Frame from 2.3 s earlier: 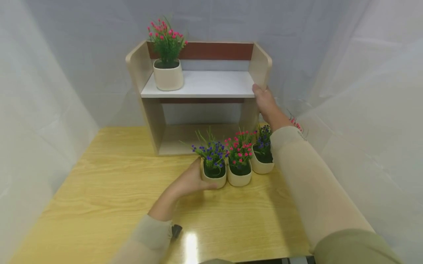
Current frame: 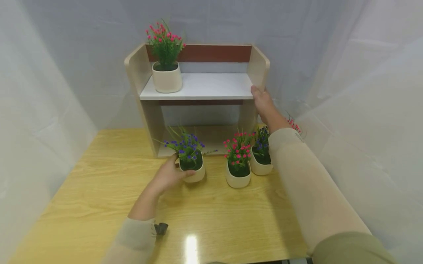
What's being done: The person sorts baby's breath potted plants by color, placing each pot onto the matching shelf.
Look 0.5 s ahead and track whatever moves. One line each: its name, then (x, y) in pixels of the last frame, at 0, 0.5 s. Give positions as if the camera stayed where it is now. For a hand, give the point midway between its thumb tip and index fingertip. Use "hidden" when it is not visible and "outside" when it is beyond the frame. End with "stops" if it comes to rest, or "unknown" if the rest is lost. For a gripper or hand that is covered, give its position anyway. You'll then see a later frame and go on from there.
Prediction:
purple flower plant in cream pot: (191, 160) (182, 152)
left hand: (182, 159) (176, 151)

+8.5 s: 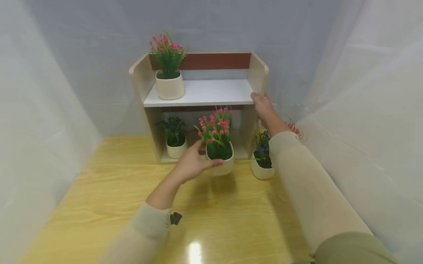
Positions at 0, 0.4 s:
pink flower plant in cream pot: (219, 148) (213, 130)
left hand: (209, 149) (203, 136)

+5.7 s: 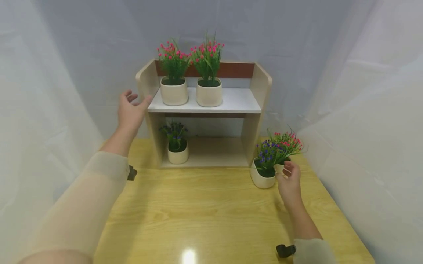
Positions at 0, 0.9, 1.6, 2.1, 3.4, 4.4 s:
purple flower plant in cream pot: (265, 168) (265, 168) (265, 168) (266, 170) (234, 166) (225, 155)

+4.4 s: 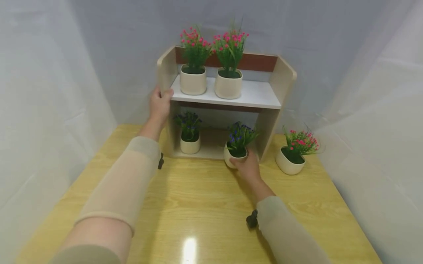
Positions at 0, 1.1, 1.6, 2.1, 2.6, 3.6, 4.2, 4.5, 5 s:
purple flower plant in cream pot: (237, 149) (234, 139) stops
right hand: (231, 152) (229, 144) (230, 143) (240, 144) (257, 151) (290, 164) (290, 161) (287, 161) (286, 161)

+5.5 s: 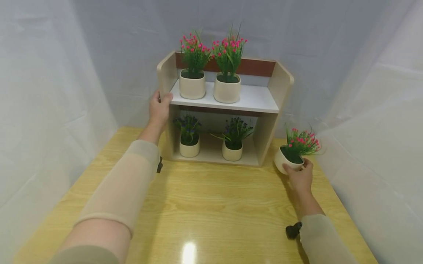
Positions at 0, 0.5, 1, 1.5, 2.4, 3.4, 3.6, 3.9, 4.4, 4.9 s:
pink flower plant in cream pot: (292, 154) (295, 152) (299, 146) (300, 135) (277, 103) (267, 85) (266, 85) (264, 83) stops
right hand: (286, 161) (289, 158) (292, 152) (293, 145) (274, 112) (262, 95) (261, 94) (259, 92) stops

